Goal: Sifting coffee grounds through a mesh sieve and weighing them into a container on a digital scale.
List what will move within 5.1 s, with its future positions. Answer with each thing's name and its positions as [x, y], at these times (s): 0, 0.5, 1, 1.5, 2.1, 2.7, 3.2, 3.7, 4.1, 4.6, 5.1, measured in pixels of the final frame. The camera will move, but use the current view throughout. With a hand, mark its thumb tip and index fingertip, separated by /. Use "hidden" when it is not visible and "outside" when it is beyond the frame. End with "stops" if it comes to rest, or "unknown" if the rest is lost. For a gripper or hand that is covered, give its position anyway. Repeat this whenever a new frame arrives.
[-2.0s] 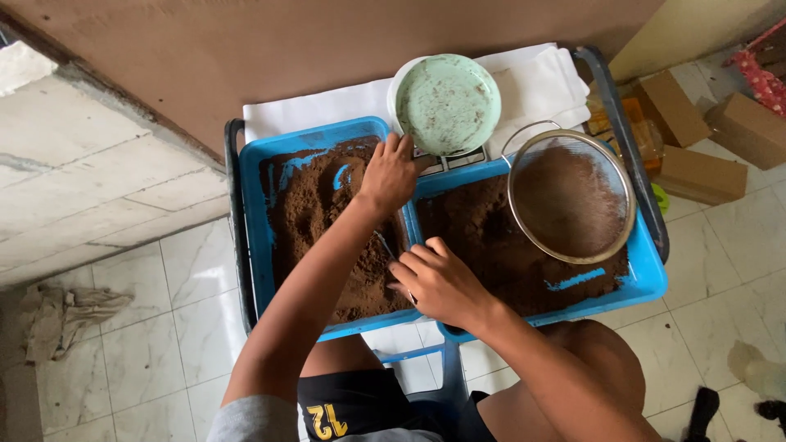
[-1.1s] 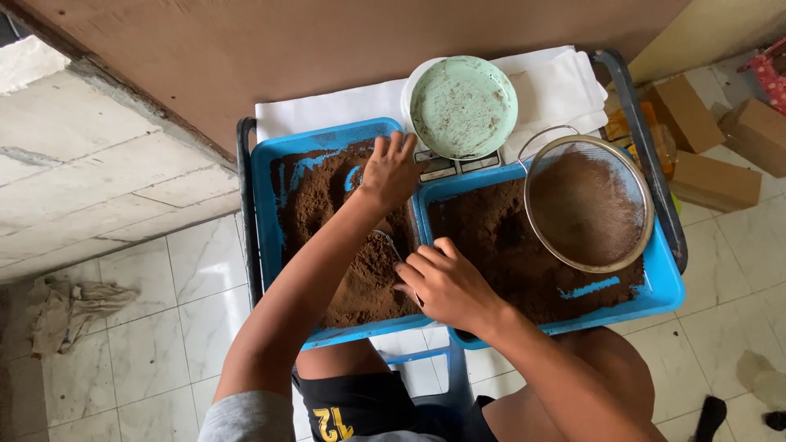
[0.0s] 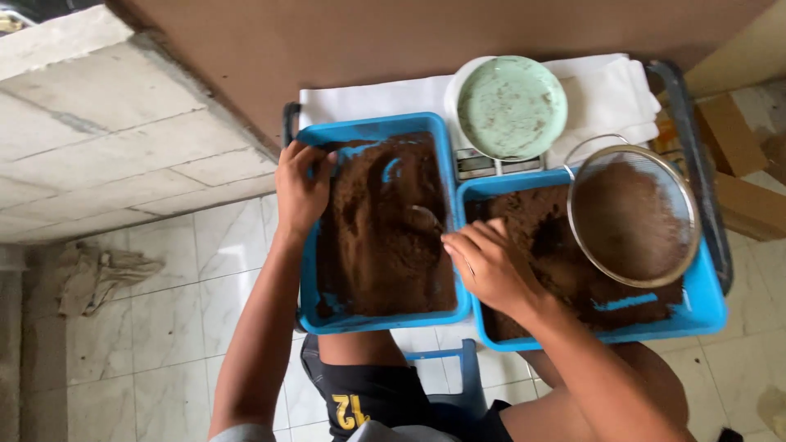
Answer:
metal spoon: [442, 231] [437, 239] [443, 243] [482, 203] [541, 96] [601, 116] [595, 114] [577, 108] [584, 111] [585, 109] [575, 114]
mint green plate: [512, 108] [512, 108] [512, 108] [512, 108] [512, 108] [515, 107] [497, 95] stops
left hand: [332, 156]/[325, 167] [328, 172]/[320, 160] [318, 170]/[317, 174] [321, 178]/[316, 165] [333, 178]/[328, 163] [467, 119]/[451, 119] [446, 112]/[444, 116] [483, 174]/[486, 166] [476, 179]/[499, 164] [468, 175]/[478, 164] [451, 182]/[475, 168]
right hand: [447, 247]/[443, 244] [448, 246]/[446, 240] [447, 256]/[451, 237] [512, 197]/[504, 202] [542, 114]/[537, 117] [632, 131]/[617, 128] [622, 124]/[607, 124] [609, 121]/[597, 118] [618, 122]/[606, 118] [617, 123]/[605, 118] [608, 125]/[597, 121]

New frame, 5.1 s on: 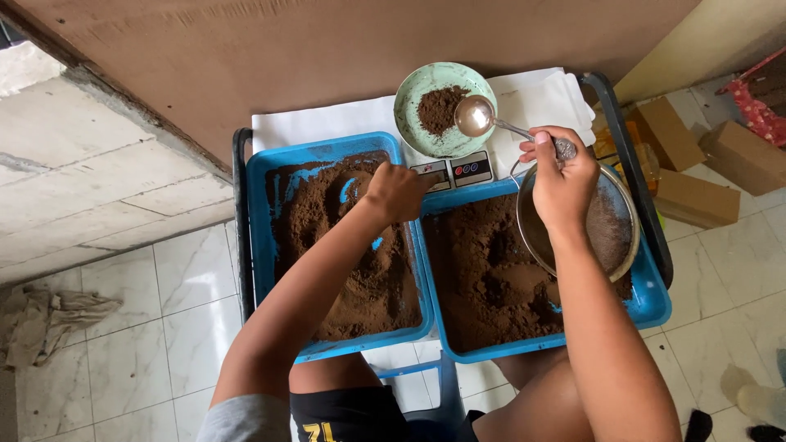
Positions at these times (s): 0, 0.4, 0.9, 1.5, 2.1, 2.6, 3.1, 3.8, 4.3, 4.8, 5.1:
metal spoon: [512, 128] [514, 129] [516, 128] [520, 127] [530, 122] [545, 124] [542, 129] [489, 149] [407, 213] [414, 214] [383, 94]
mint green plate: [445, 110] [445, 110] [445, 110] [445, 110] [445, 110] [445, 110] [443, 119] [332, 179] [320, 184] [311, 189] [327, 198]
left hand: [408, 197]/[431, 182] [399, 192]/[401, 184] [252, 183]/[254, 204] [229, 199]/[238, 209] [308, 174]/[301, 171] [402, 109]/[393, 111] [392, 110]/[392, 113] [281, 190]/[276, 188] [275, 197]/[280, 203] [269, 204]/[272, 206] [284, 207]/[290, 207]
right hand: [543, 137]/[532, 133] [546, 137]/[535, 134] [547, 137]/[535, 135] [546, 144]/[534, 138] [551, 146]/[542, 135] [573, 150]/[561, 139] [568, 152]/[556, 142] [530, 171]/[519, 167] [437, 235]/[423, 235] [448, 232]/[432, 233] [419, 123]/[406, 110]

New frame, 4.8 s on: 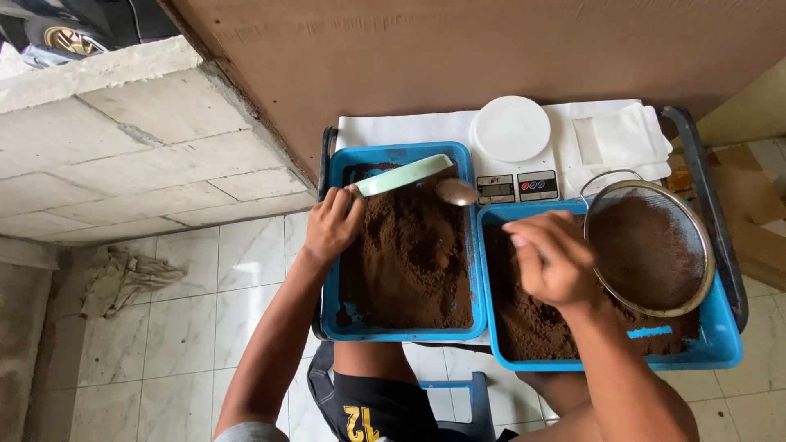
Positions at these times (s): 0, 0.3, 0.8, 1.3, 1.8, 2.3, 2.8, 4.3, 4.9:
metal spoon: [490, 211] [475, 101] [404, 156] [409, 161] [606, 109] [648, 179] [636, 181] [640, 190] [673, 190]
mint green plate: [402, 176] [411, 188] [399, 193] [397, 194] [423, 131] [517, 124] stops
left hand: [354, 189]/[355, 192] [365, 194]/[370, 195] [363, 197]/[368, 195] [362, 199]/[365, 196] [363, 151]/[353, 162] [466, 141]/[465, 146] [453, 131]/[440, 134] [364, 206]/[349, 183] [566, 236]/[544, 193]
right hand: [521, 231]/[505, 230] [504, 130]/[495, 116] [413, 146]/[407, 150] [423, 148]/[414, 155] [656, 123]/[641, 123] [691, 202]/[680, 190] [679, 203]/[667, 191] [682, 212]/[673, 203] [716, 217]/[703, 205]

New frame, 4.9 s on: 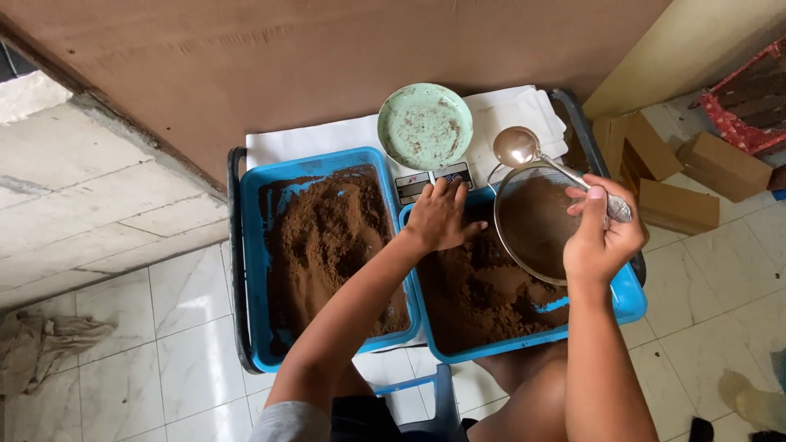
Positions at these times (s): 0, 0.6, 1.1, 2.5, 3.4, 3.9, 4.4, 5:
metal spoon: [562, 171] [564, 170] [548, 174] [374, 247] [454, 139] [448, 119] [469, 131] [389, 240]
left hand: [488, 224]/[464, 185] [487, 210]/[455, 192] [472, 225]/[446, 182] [259, 227]/[239, 216] stops
right hand: [599, 190]/[588, 180] [601, 191]/[589, 181] [584, 192]/[569, 186] [388, 250]/[382, 250] [484, 131]/[476, 129] [456, 127]/[453, 123] [496, 135]/[484, 135] [398, 262]/[395, 250]

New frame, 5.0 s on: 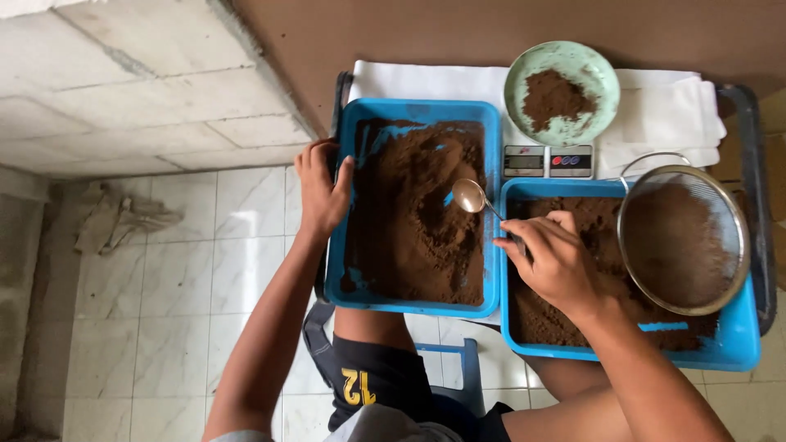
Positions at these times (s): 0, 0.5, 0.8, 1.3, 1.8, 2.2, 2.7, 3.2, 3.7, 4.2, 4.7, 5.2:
metal spoon: [494, 211] [442, 255] [449, 238] [471, 237] [486, 228] [489, 229] [612, 129] [621, 100] [653, 125] [480, 193] [440, 217] [466, 213]
right hand: [497, 237]/[499, 224] [438, 276]/[444, 265] [463, 245]/[465, 241] [493, 238]/[489, 236] [511, 227]/[507, 229] [521, 227]/[514, 227] [647, 127]/[635, 136] [617, 125]/[614, 121] [689, 144]/[672, 142] [491, 211]/[485, 207] [462, 223]/[456, 221] [496, 207]/[486, 208]

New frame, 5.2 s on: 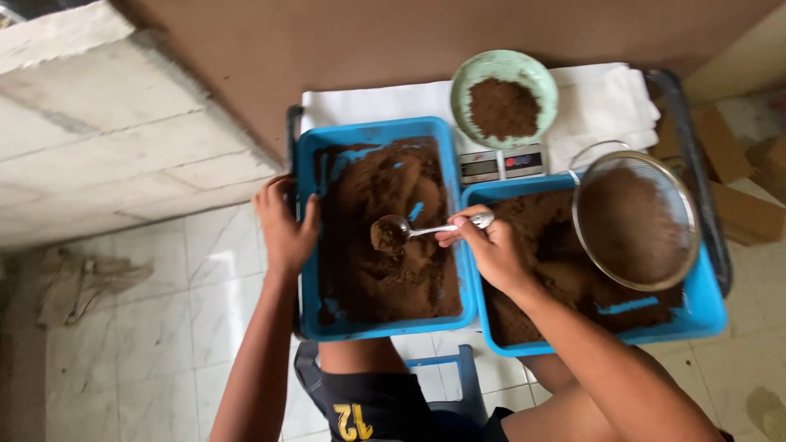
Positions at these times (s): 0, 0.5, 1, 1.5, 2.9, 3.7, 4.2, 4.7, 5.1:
metal spoon: [429, 230] [433, 229] [438, 216] [455, 209] [566, 138] [565, 106] [561, 104] [491, 175] [525, 144]
right hand: [456, 220]/[447, 223] [460, 222]/[449, 225] [450, 232]/[445, 233] [480, 211]/[470, 214] [582, 153]/[577, 153] [573, 124]/[570, 117] [589, 110]/[578, 108] [511, 185]/[504, 183] [541, 161]/[538, 160]

